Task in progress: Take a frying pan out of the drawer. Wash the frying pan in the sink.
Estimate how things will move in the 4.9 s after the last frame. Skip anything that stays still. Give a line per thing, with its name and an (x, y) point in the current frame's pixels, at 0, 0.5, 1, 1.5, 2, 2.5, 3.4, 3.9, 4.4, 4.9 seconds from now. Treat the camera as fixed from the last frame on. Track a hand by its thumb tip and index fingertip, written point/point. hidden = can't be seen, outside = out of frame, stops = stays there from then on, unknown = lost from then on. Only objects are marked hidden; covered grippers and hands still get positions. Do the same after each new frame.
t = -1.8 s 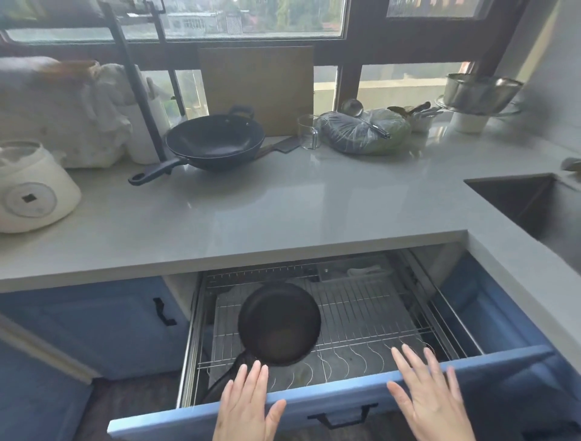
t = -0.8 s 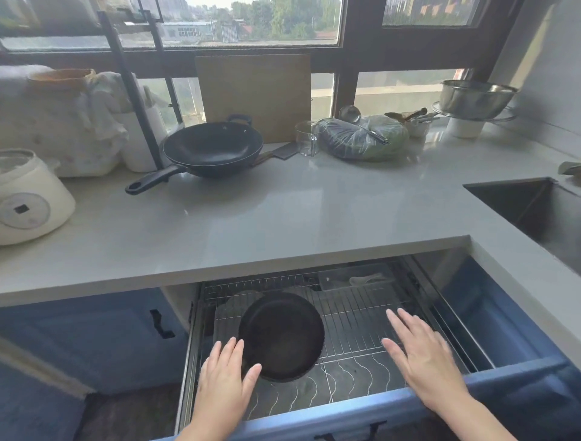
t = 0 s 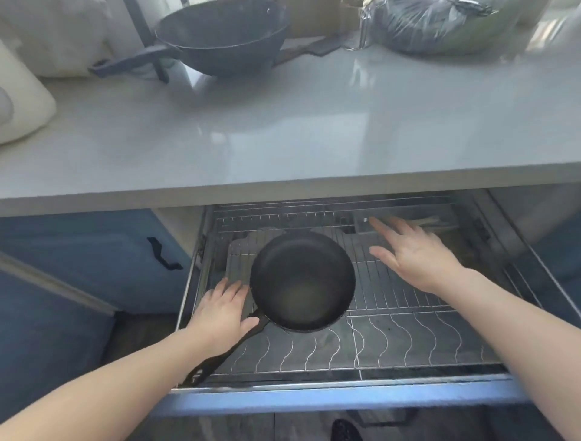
black frying pan: (302, 281) (302, 281) (304, 279) (312, 281) (347, 261) (383, 260) (475, 145) outside outside outside
left hand: (258, 312)/(246, 279) (262, 329)/(251, 292) (229, 343)/(252, 290) (235, 337)/(265, 285) (293, 307)/(295, 256) (296, 285)/(301, 241) (322, 185)/(337, 130) (446, 45)/outside outside outside
right hand: (372, 245)/(373, 216) (341, 267)/(334, 238) (348, 271)/(333, 239) (360, 274)/(345, 243) (415, 258)/(387, 219) (472, 229)/(476, 178) outside outside outside outside

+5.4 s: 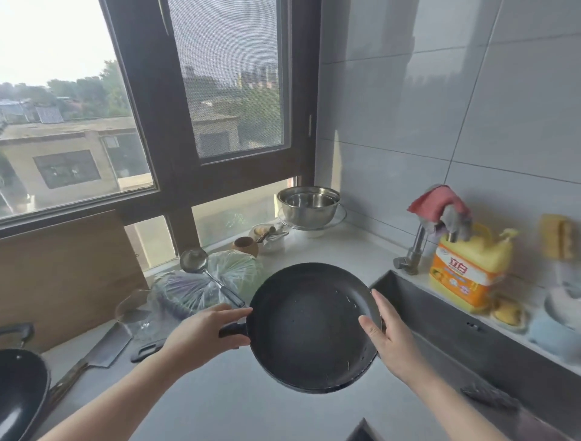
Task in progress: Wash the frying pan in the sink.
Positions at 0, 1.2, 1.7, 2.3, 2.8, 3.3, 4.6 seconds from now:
black frying pan: (314, 327) (461, 338) (444, 362) (437, 373) (431, 378) stops
left hand: (250, 340)/(258, 313) (414, 318)/(417, 304) (403, 341)/(406, 328) (395, 353)/(401, 340) (378, 364)/(392, 352) (413, 288)/(408, 266) (411, 280)/(413, 262)
right hand: (360, 318)/(371, 287) (503, 354)/(514, 338) (478, 379)/(489, 365) (468, 397)/(479, 377) (460, 399)/(470, 375) (446, 385)/(476, 379) (451, 403)/(475, 375)

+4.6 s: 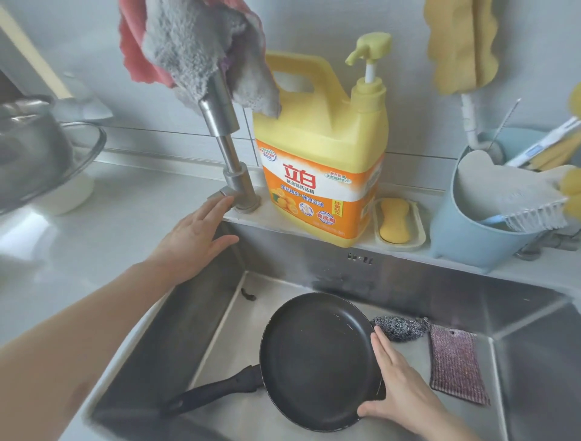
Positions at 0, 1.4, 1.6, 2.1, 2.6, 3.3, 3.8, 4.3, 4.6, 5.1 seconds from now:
black frying pan: (321, 361) (321, 361) (321, 361) (321, 361) (322, 360) (319, 359) (321, 357) (318, 351) (313, 337) (310, 334)
left hand: (236, 235)/(232, 197) (240, 281)/(231, 240) (268, 365)/(256, 322) (274, 379)/(268, 330) (277, 374)/(264, 322) (265, 368)/(267, 318) (265, 365)/(268, 315) (253, 360)/(263, 308) (241, 351)/(250, 292) (245, 345)/(239, 275)
right hand: (354, 413)/(374, 327) (353, 412)/(373, 326) (355, 413)/(377, 325) (355, 402)/(383, 329) (355, 375)/(380, 319) (373, 375)/(374, 321) (381, 374)/(377, 322) (381, 360)/(372, 310) (387, 345)/(378, 290) (388, 340)/(387, 286)

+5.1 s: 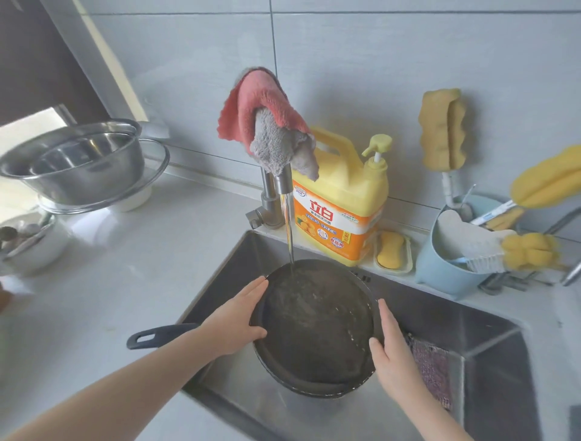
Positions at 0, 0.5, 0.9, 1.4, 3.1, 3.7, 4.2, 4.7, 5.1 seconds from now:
black frying pan: (316, 328) (326, 322) (334, 329) (310, 311) (285, 277) (266, 279) (281, 292) (301, 290) (291, 289)
left hand: (268, 329)/(268, 277) (273, 329)/(268, 269) (277, 331)/(276, 268) (254, 307)/(259, 243) (233, 306)/(209, 268) (218, 311)/(192, 273) (230, 322)/(204, 284) (253, 314)/(231, 275) (244, 314)/(221, 278)
right hand: (374, 340)/(378, 300) (385, 330)/(393, 286) (405, 346)/(407, 293) (377, 338)/(385, 287) (344, 280)/(367, 243) (326, 282)/(345, 244) (339, 293)/(360, 259) (356, 298)/(375, 259) (348, 293)/(367, 259)

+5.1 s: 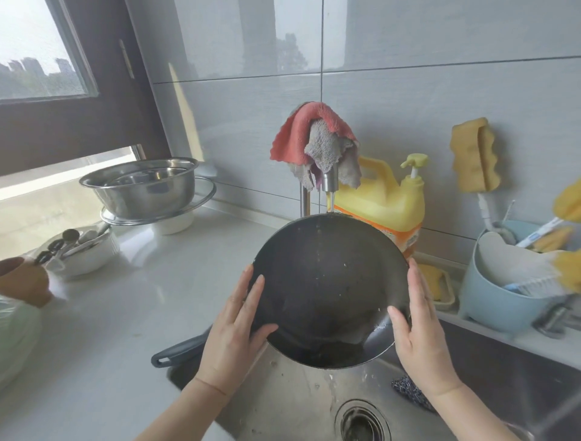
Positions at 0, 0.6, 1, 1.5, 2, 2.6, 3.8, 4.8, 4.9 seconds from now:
black frying pan: (330, 291) (295, 284) (340, 281) (388, 287) (369, 287) (314, 287) (344, 381) (355, 380) (353, 385)
left hand: (277, 322)/(260, 276) (247, 321)/(230, 274) (287, 309)/(271, 265) (324, 312)/(316, 263) (307, 315)/(300, 266) (261, 315)/(251, 268) (294, 371)/(307, 323) (301, 384)/(312, 340) (297, 390)/(311, 347)
right hand: (389, 305)/(410, 262) (354, 294)/(368, 251) (399, 296)/(419, 252) (451, 308)/(481, 262) (429, 306)/(458, 263) (369, 298)/(385, 258) (391, 412)/(403, 366) (406, 398)/(413, 357) (401, 399)/(408, 360)

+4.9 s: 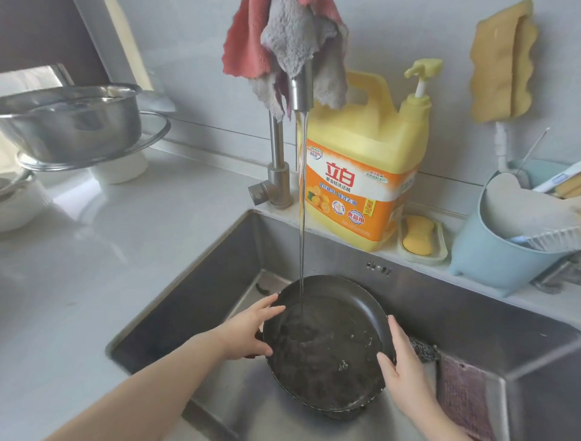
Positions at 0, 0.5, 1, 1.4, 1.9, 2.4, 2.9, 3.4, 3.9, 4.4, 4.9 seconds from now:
black frying pan: (330, 343) (318, 354) (321, 348) stops
left hand: (269, 352)/(285, 306) (264, 368)/(280, 322) (274, 363)/(283, 311) (278, 273)/(274, 239) (269, 218)/(258, 180) (282, 221)/(261, 185) (282, 230)/(259, 195) (278, 339)/(260, 315) (276, 369)/(263, 320) (275, 377)/(267, 316) (275, 378)/(267, 313)
right hand: (379, 356)/(389, 317) (358, 359)/(368, 327) (350, 401)/(364, 332) (357, 403)/(374, 364) (370, 405)/(374, 373) (391, 419)/(374, 371) (353, 394)/(361, 331) (353, 397)/(362, 331) (354, 397)/(364, 329) (352, 398)/(371, 324) (352, 401)/(374, 326)

